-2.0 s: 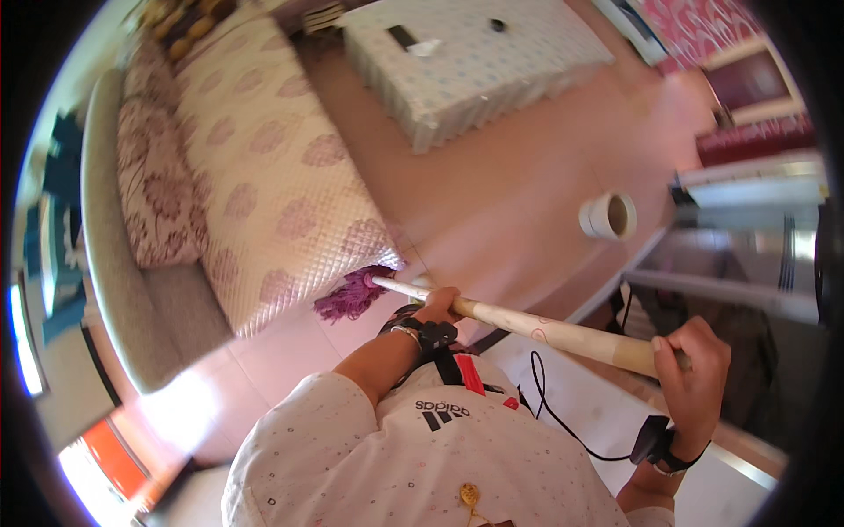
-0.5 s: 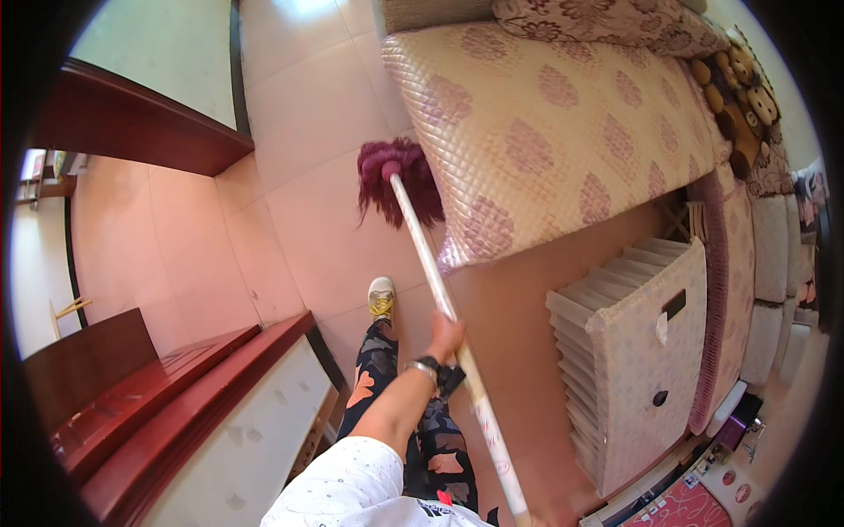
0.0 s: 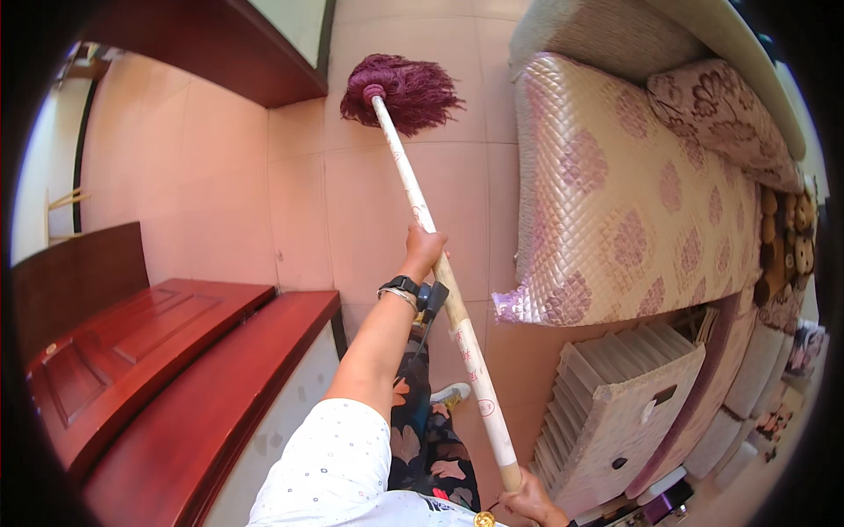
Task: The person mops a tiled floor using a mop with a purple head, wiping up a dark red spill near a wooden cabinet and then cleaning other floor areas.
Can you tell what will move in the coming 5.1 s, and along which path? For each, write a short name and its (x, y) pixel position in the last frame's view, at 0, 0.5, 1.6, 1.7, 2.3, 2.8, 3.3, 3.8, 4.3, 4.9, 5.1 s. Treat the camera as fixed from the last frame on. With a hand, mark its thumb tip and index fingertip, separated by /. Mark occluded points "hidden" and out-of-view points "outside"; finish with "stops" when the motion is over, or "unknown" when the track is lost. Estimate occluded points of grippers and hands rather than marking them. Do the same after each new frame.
mop with purple head and pale handle: (419, 211) (424, 331) (404, 332) (364, 321) (368, 402) (477, 466) (528, 455) (581, 410) (495, 417) (603, 393) (623, 382)
left hand: (443, 236)/(429, 232) (455, 355)/(442, 348) (444, 347)/(435, 339) (401, 323)/(397, 320) (369, 353)/(368, 352) (465, 415)/(460, 412) (510, 456)/(506, 451) (553, 406)/(549, 402) (446, 439)/(439, 426) (577, 395)/(573, 388) (585, 377)/(586, 366)
right hand: (500, 496)/(504, 482) outside outside outside/(548, 518) outside outside outside outside outside outside/(482, 517) (539, 520)/(532, 510)

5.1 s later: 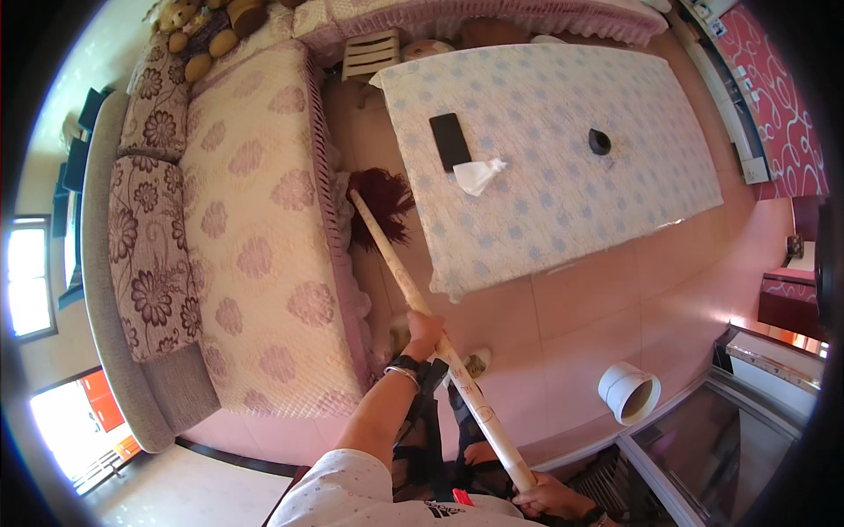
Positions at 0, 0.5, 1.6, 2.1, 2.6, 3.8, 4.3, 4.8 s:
mop with purple head and pale handle: (417, 300) (355, 157) (400, 312) (409, 294) (396, 224) (449, 414) (463, 434) (551, 484)
left hand: (441, 319)/(430, 316) (376, 192)/(370, 189) (423, 360)/(415, 351) (420, 347)/(420, 339) (411, 252)/(403, 249) (434, 442)/(443, 434) (445, 398)/(444, 391) (527, 444)/(527, 437)
right hand: (516, 502)/(515, 491) (391, 342)/(384, 344) outside/(456, 520) (442, 515)/(445, 513) (413, 482)/(418, 475) outside outside outside

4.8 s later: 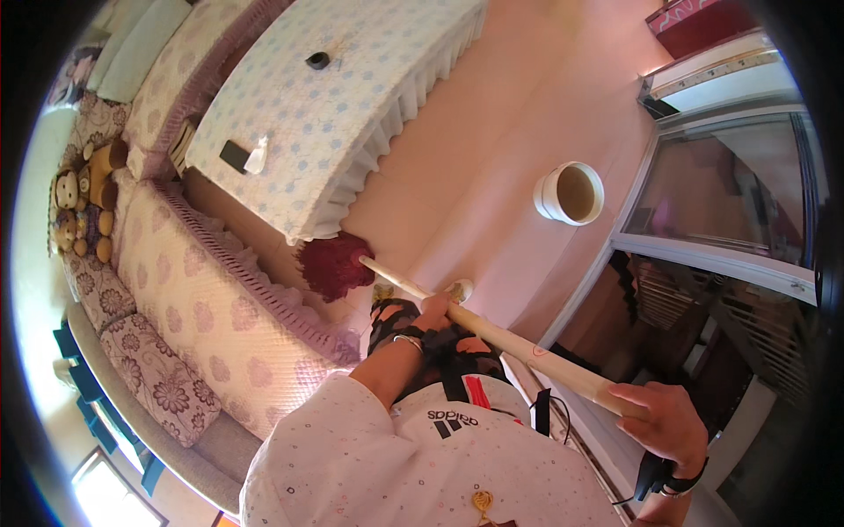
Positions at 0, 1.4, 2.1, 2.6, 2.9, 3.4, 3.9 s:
mop with purple head and pale handle: (459, 315) (575, 37) (473, 72) (429, 219) (456, 249) (480, 143) (509, 60)
left hand: (454, 299)/(454, 295) (562, 55)/(563, 61) (459, 97)/(462, 111) (422, 228)/(426, 234) (450, 262)/(454, 263) (480, 130)/(482, 132) (518, 40)/(520, 43)
right hand: (622, 425)/(616, 389) (711, 5)/(704, 3) outside (481, 58)/(456, 64) (502, 91)/(482, 106) outside outside

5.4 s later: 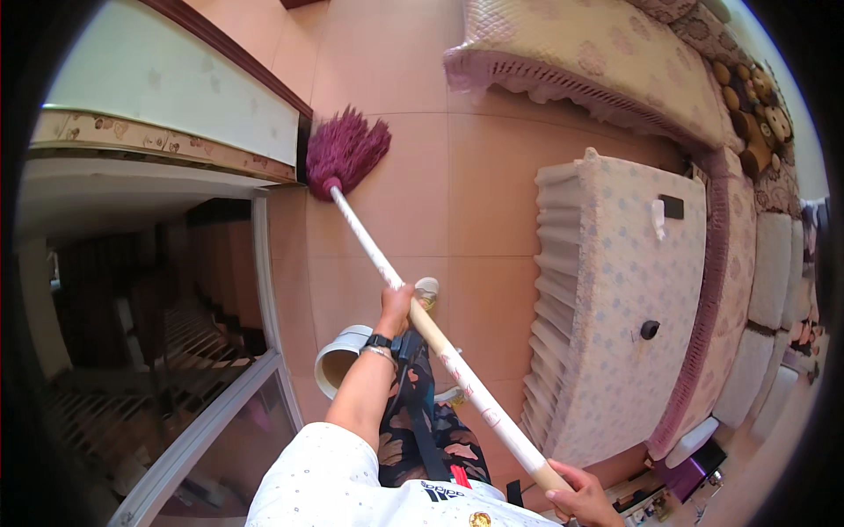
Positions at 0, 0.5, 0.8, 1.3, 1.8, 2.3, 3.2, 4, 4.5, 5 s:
mop with purple head and pale handle: (392, 278) (508, 455) (537, 499) (507, 446) (376, 379) (417, 447) outside (481, 514) (449, 511) outside
left hand: (412, 287)/(412, 289) (497, 415)/(492, 410) (531, 467)/(526, 462) (502, 398)/(497, 394) (372, 326)/(371, 328) (399, 381)/(396, 383) (485, 510)/(482, 509) (471, 460)/(466, 458) (433, 451)/(430, 447) (439, 490)/(440, 489)
right hand: (552, 492)/(552, 461) outside outside outside (461, 505)/(464, 479) outside outside outside outside outside

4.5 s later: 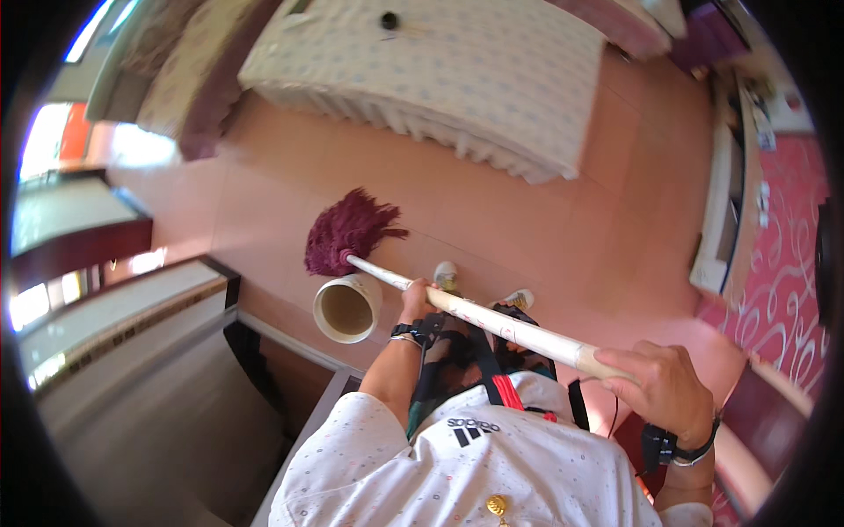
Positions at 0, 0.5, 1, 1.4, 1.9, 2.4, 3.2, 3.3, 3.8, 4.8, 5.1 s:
mop with purple head and pale handle: (442, 299) (552, 324) (606, 357) (616, 290) (648, 215) (655, 164) (702, 208) (704, 210) (693, 138) (638, 44) (648, 49)
left hand: (428, 280)/(427, 282) (514, 307)/(516, 305) (578, 334)/(575, 334) (589, 308)/(587, 307) (626, 242)/(622, 242) (627, 169)/(616, 168) (665, 213)/(659, 216) (664, 213)/(659, 217) (678, 165)/(674, 166) (611, 56)/(608, 58) (634, 75)/(635, 75)
right hand: (613, 385)/(612, 359) (665, 449)/(671, 430) (636, 506)/(650, 483) (632, 477)/(643, 456) (706, 386)/(706, 367) (736, 269)/(726, 260) (790, 284)/(781, 269) (790, 284)/(782, 269) (777, 244)/(766, 238) (736, 98)/(719, 97) (754, 123)/(738, 122)

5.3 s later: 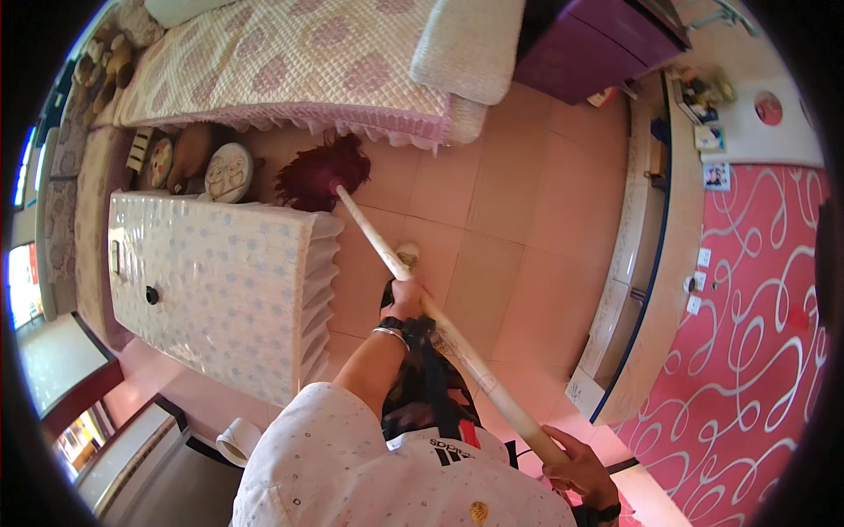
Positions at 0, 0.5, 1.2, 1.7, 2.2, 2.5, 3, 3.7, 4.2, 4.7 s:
mop with purple head and pale handle: (401, 271) (503, 360) (379, 222) (311, 182) (363, 211) (417, 251) (475, 319) (516, 295) (538, 164) (555, 123)
left hand: (419, 282)/(418, 285) (520, 378)/(507, 371) (407, 233)/(392, 235) (323, 183)/(320, 190) (364, 203)/(362, 207) (421, 246)/(419, 249) (471, 337)/(466, 333) (502, 309)/(496, 307) (515, 177)/(512, 189) (507, 167)/(496, 182)
right hand: (549, 474)/(545, 436) outside (507, 424)/(509, 401) (395, 279)/(393, 269) (486, 368)/(476, 357) (507, 457)/(509, 445) outside/(476, 515) (490, 501)/(490, 489) (561, 311)/(558, 305) (552, 222)/(553, 224)

